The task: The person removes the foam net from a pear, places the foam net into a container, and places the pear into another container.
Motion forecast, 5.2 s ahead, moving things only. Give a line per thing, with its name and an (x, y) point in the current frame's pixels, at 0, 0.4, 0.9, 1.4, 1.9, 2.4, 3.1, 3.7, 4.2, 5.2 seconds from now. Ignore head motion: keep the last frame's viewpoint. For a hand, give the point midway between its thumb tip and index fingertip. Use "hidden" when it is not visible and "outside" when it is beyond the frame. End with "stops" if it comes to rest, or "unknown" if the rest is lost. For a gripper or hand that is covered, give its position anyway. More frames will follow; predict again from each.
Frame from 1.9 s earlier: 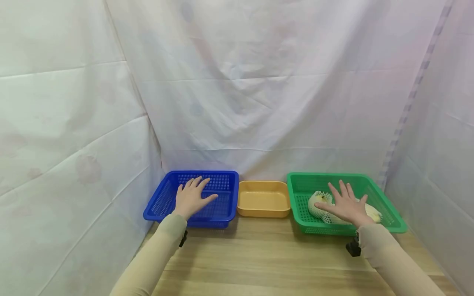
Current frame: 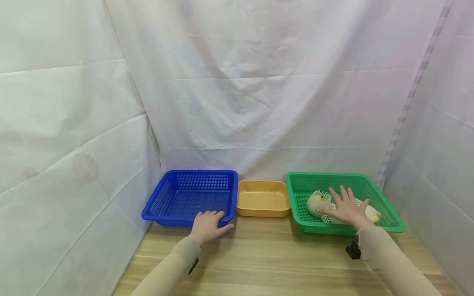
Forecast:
right hand: (327, 200) (328, 201) (332, 200) (334, 204) (334, 208) (335, 211) (338, 215) stops

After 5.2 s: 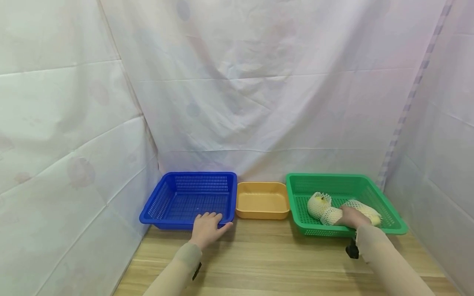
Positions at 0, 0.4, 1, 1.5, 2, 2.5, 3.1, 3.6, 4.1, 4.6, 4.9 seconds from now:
yellow pear: (338, 215) (338, 215) (337, 215) (338, 214) (340, 214) (342, 212) (345, 210) (347, 208) (349, 206) (345, 201) (341, 200)
white foam net: (334, 216) (334, 216) (334, 216) (335, 215) (336, 215) (337, 214) (341, 213) (343, 211) (344, 210) (343, 207) (339, 207)
right hand: (338, 218) (338, 217) (338, 217) (339, 216) (340, 215) (343, 215) (346, 212) (348, 211) (348, 208) (344, 205) (341, 203)

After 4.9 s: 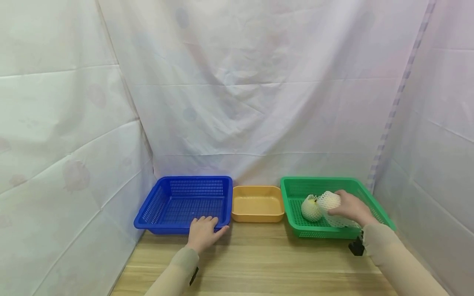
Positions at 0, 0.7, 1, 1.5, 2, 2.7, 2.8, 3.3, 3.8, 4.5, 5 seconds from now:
yellow pear: (333, 201) (324, 199) (320, 198) (314, 196) (304, 197) (293, 201) (291, 202) (284, 211) (276, 220) (268, 230) (265, 239)
white foam net: (332, 208) (324, 205) (320, 203) (313, 202) (304, 203) (292, 207) (290, 209) (283, 217) (276, 226) (268, 235) (265, 243)
right hand: (334, 205) (324, 201) (319, 200) (312, 197) (303, 197) (291, 203) (288, 204) (282, 212) (275, 222) (268, 231) (266, 240)

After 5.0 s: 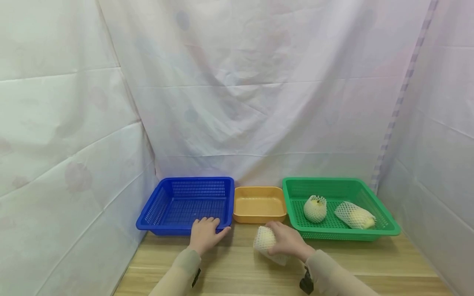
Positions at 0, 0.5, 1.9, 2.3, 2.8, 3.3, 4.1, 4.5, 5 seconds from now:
white foam net: (267, 244) (267, 248) (268, 249) (268, 249) (269, 249) (271, 250) (274, 250) stops
left hand: (224, 228) (224, 228) (237, 221) (248, 227) (255, 238) (264, 242) (269, 246) (271, 247) (274, 247)

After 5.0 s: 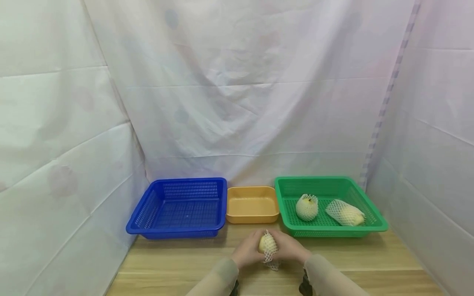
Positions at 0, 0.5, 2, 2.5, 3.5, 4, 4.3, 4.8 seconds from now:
yellow pear: (267, 243) (262, 243) (256, 245) (254, 245) (247, 245) (244, 246) (243, 246) (240, 247)
left hand: (267, 247) (262, 245) (258, 247) (256, 247) (250, 248) (245, 247) (243, 248) (240, 249)

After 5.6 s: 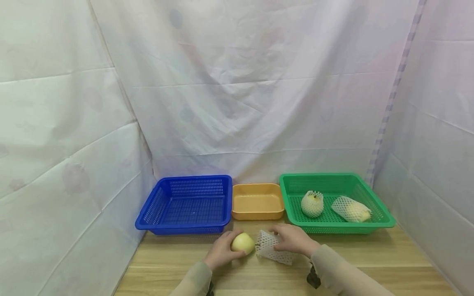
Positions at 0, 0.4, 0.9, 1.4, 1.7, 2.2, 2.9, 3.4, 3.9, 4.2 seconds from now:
white foam net: (274, 248) (277, 248) (279, 248) (283, 250) (281, 249) (277, 248) (282, 245) (277, 225) (274, 205) (270, 201)
right hand: (272, 242) (279, 245) (283, 242) (288, 245) (285, 244) (276, 242) (282, 237) (278, 216) (275, 200) (273, 197)

